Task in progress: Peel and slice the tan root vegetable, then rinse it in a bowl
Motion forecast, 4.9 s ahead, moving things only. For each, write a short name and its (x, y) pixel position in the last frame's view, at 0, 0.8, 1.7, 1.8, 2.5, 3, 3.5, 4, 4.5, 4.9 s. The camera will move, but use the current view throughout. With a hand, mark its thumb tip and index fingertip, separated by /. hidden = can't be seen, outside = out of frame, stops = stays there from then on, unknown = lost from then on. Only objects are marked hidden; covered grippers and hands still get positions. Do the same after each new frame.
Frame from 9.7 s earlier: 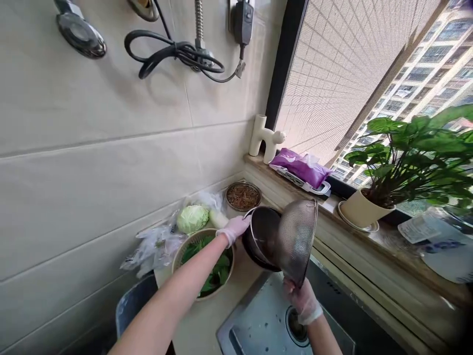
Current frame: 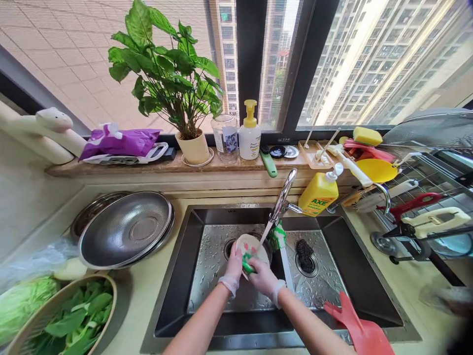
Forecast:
white plate with pink pattern: (250, 253) (251, 257) (262, 257) (264, 244) (249, 256) (266, 248) (248, 237) (200, 269) (187, 288) (170, 335)
green and white striped dishcloth: (248, 263) (248, 250) (264, 280) (277, 280) (283, 271) stops
steel bowl of tan vegetable slices: hidden hidden hidden (248, 260) (248, 260) (248, 260) (248, 260) (248, 260) (248, 260) (244, 248)
chrome faucet lever: (295, 208) (295, 208) (295, 208) (295, 208) (295, 208) (295, 208) (295, 208) (291, 207) (287, 206) (284, 205)
left hand: (241, 244)/(241, 238) (244, 240)/(247, 234) (263, 236)/(265, 234) (270, 232)/(268, 230) (240, 255)/(238, 244) (258, 265)/(261, 251) (242, 234)/(243, 226) (187, 277)/(188, 255) (169, 302)/(164, 286) (145, 348)/(139, 343)
right hand: (252, 271)/(246, 268) (244, 252)/(242, 246) (265, 282)/(266, 284) (286, 279)/(287, 282) (264, 253)/(262, 252) (278, 251)/(277, 248) (281, 225)/(282, 219) (297, 212)/(297, 209) (251, 280)/(250, 268) (243, 262)/(246, 242)

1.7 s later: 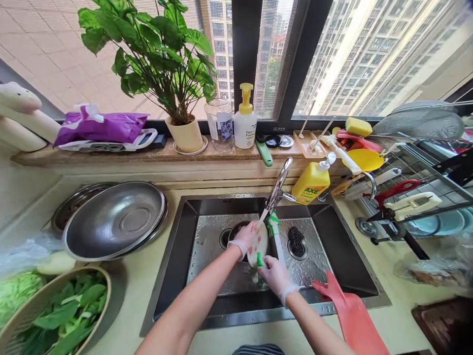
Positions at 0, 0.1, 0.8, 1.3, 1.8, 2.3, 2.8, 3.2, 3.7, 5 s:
white plate with pink pattern: (257, 244) (260, 231) (245, 243) (261, 235) (244, 225) (197, 257) (185, 275) (170, 317) (137, 337) (137, 337)
green and white striped dishcloth: (259, 264) (271, 263) (278, 256) stops
steel bowl of tan vegetable slices: hidden (245, 246) (245, 246) (245, 246) (245, 246) (245, 246) (245, 246) (240, 236) stops
left hand: (259, 223)/(260, 222) (266, 220)/(264, 218) (236, 243)/(234, 233) (254, 251)/(257, 238) (239, 222)/(239, 215) (184, 265)/(184, 244) (168, 288)/(161, 274) (145, 331)/(139, 328) (121, 352)/(111, 350) (198, 271)/(200, 264)
right hand: (261, 265)/(262, 267) (280, 262)/(281, 265) (259, 240)/(257, 239) (273, 238)/(272, 235) (276, 213)/(277, 208) (291, 201)/(291, 198) (247, 265)/(246, 254) (239, 249)/(241, 231) (241, 251)/(242, 234) (246, 251)/(242, 242)

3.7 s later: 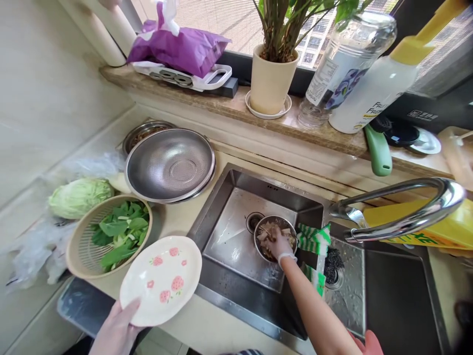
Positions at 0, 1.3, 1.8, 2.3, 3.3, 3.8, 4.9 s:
steel bowl of tan vegetable slices: (275, 240) (274, 238) (276, 233) (276, 234) (267, 254) (270, 279) (277, 294)
left hand: (147, 292)/(141, 279) (226, 257)/(228, 248) (257, 240)/(259, 242) unknown
right hand: (265, 244)/(271, 227) (271, 247)/(268, 235) (271, 235)/(272, 228) (271, 251)/(273, 242) (261, 245)/(264, 224) (248, 270)/(248, 244) (285, 257)/(277, 240)

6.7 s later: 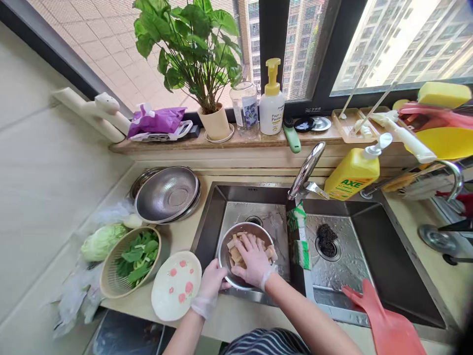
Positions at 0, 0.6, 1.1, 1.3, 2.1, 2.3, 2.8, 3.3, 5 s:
steel bowl of tan vegetable slices: (246, 255) (255, 254) (262, 259) (262, 261) (266, 275) (267, 275) (277, 289) outside (275, 317)
left hand: (230, 271)/(228, 265) (239, 270)/(236, 265) (244, 274)/(240, 270) (243, 277)/(240, 272) (241, 294)/(239, 287) (242, 296)/(240, 287) (255, 309)/(248, 300) outside (252, 351)/(251, 336)
right hand: (234, 269)/(236, 241) (247, 273)/(247, 252) (257, 262)/(252, 253) (263, 251)/(261, 251) (268, 267)/(267, 266) (263, 302)/(263, 302) (295, 302)/(287, 291) outside outside

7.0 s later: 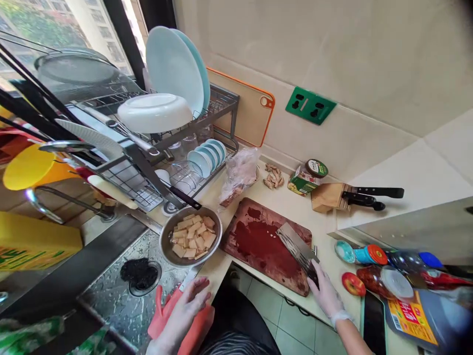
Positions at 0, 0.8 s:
cleaver with black handle: (297, 248) (282, 250)
right hand: (311, 279)/(313, 264) (288, 267)/(288, 274)

